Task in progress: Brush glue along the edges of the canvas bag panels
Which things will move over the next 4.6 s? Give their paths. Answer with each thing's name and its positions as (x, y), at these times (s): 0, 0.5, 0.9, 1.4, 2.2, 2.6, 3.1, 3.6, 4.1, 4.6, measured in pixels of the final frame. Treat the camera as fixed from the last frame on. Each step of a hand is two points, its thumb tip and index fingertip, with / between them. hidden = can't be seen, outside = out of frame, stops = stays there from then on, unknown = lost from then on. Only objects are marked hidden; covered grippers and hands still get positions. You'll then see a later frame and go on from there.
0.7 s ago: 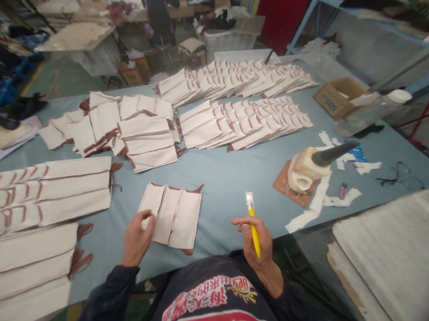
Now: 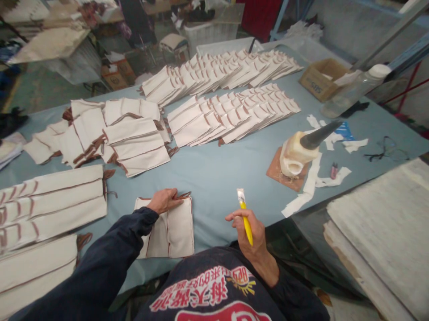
yellow-handled glue brush: (246, 218) (235, 216) (251, 214) (240, 217) (214, 275) (213, 272) (217, 268) (229, 253) (229, 215) (225, 221)
cream canvas bag panel with brown trim: (166, 227) (162, 234) (181, 223) (184, 227) (185, 225) (185, 224) (189, 222) (191, 220) (199, 236) (202, 243)
left hand: (183, 201)/(175, 200) (165, 219)/(165, 225) (166, 235)/(166, 245) (180, 237)/(189, 247) (183, 240)/(194, 243) (186, 236)/(194, 241) (189, 234)/(197, 238) (191, 234)/(200, 230) (195, 247)/(202, 229) (194, 249)/(202, 236)
right hand: (236, 216)/(232, 218) (231, 219)/(223, 215) (272, 212)/(240, 210) (247, 207)/(233, 219) (200, 288)/(196, 280) (201, 281)/(197, 274) (203, 275)/(200, 270) (217, 253)/(211, 252) (214, 218)/(209, 222) (208, 220)/(209, 228)

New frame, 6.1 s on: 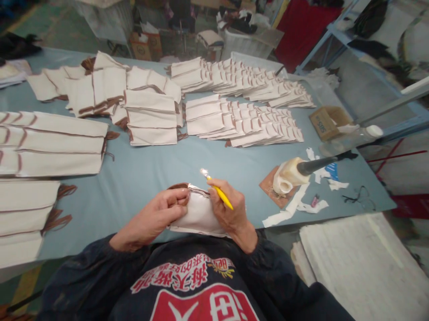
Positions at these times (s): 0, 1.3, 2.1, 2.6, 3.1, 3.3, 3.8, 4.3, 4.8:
yellow-handled glue brush: (217, 189) hidden (296, 190) (298, 194) (299, 199) (301, 203) (250, 213) (211, 227) (217, 220)
cream canvas bag panel with brown trim: (198, 211) hidden hidden hidden (201, 198) (204, 199) (188, 201) (161, 209) (169, 206)

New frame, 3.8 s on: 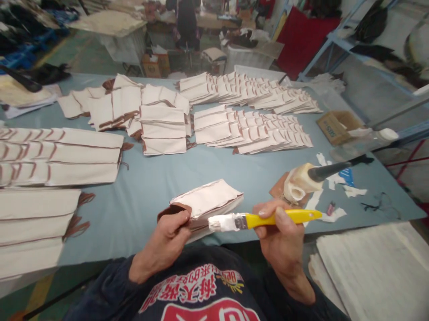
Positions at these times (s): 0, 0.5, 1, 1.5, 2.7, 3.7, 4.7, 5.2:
yellow-handled glue brush: (265, 219) (227, 233) (233, 226) (229, 219) (254, 220) (235, 193) hidden (251, 221)
cream canvas bag panel with brown trim: (201, 208) (177, 215) (184, 212) (192, 210) (209, 243) (200, 235) (194, 225) (201, 232)
left hand: (185, 226)/(185, 237) (169, 233)/(173, 252) (173, 233)/(180, 248) (179, 228)/(185, 242) (192, 245)/(199, 234) (189, 227)/(204, 221) (196, 235)/(195, 246) (196, 231)/(203, 226)
right hand: (273, 206)/(261, 218) (234, 215)/(226, 229) (238, 215)/(228, 227) (237, 204)/(228, 216) (258, 218)/(242, 219) (231, 190)/(225, 188) unknown

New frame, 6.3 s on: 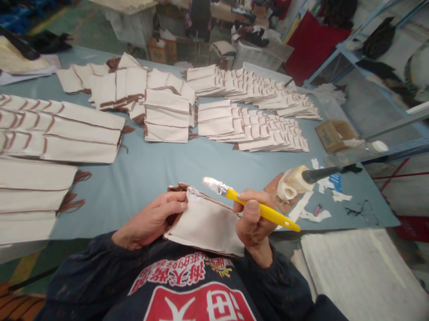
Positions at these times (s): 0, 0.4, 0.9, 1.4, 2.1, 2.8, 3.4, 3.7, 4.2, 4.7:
yellow-handled glue brush: (249, 204) (248, 218) (227, 224) (226, 224) (228, 214) (245, 217) (217, 211) (218, 221) (233, 233) (223, 236)
cream canvas bag panel with brown trim: (204, 222) (208, 192) (201, 181) (205, 184) (204, 183) (205, 183) (197, 184) (204, 182) (204, 179) (204, 177)
left hand: (196, 210)/(202, 208) (187, 184)/(188, 181) (185, 180)/(190, 173) (186, 181)/(191, 172) (187, 182)/(190, 169) (178, 175)/(191, 167) (182, 179)/(190, 166) (181, 177)/(190, 166) stops
right hand: (248, 197)/(236, 196) (247, 214)/(234, 213) (222, 221)/(212, 223) (222, 216)/(213, 218) (224, 208)/(215, 213) (250, 214)/(234, 218) (216, 213)/(206, 213) (216, 226)/(205, 225) (229, 238)/(220, 227) (217, 243)/(205, 232)

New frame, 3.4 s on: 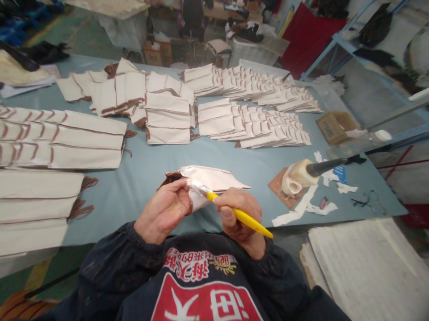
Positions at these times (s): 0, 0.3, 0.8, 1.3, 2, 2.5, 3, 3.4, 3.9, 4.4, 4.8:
yellow-handled glue brush: (230, 209) (231, 218) (246, 229) (237, 232) (227, 221) (231, 197) (233, 204) (249, 190) (234, 201) (232, 204) (252, 179)
cream canvas bag panel with brown trim: (204, 184) (211, 181) (211, 178) (211, 176) (200, 180) (200, 181) (200, 183) (184, 178) (185, 186) (190, 186) (189, 192)
left hand: (190, 179)/(197, 166) (188, 177)/(197, 166) (189, 175)/(198, 166) (188, 174)/(198, 163) (189, 180)/(191, 173) unknown
right hand: (229, 210)/(218, 211) (230, 223)/(218, 223) (243, 234)/(233, 224) (233, 239)/(219, 229) (222, 217)/(211, 221) (224, 193)/(214, 193) (231, 200)/(220, 202) (247, 182)/(235, 190) (224, 196)/(216, 202) (238, 191)/(229, 204) (258, 175)/(247, 177)

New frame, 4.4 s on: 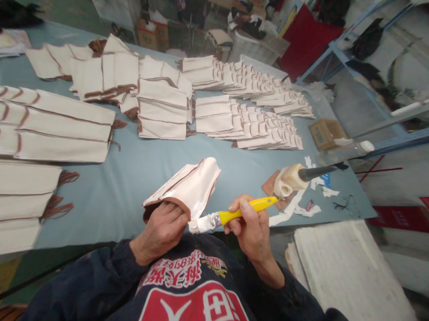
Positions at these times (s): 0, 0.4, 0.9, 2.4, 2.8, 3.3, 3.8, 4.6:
yellow-handled glue brush: (234, 214) (255, 187) (216, 176) hidden (238, 197) (242, 202) (239, 184) (244, 184)
cream canvas bag panel with brown trim: (186, 189) (185, 196) (190, 211) (188, 182) (185, 179) (191, 184) (193, 190) (188, 180)
left hand: (179, 217)/(191, 223) (183, 220)/(192, 227) (191, 234)/(194, 245) (180, 207)/(180, 224) (179, 206)/(188, 210) (182, 209)/(191, 216) (189, 215)/(195, 221) (170, 185)/(176, 187)
right hand: (241, 200)/(230, 213) (261, 183)/(248, 184) (215, 174)/(209, 175) unknown

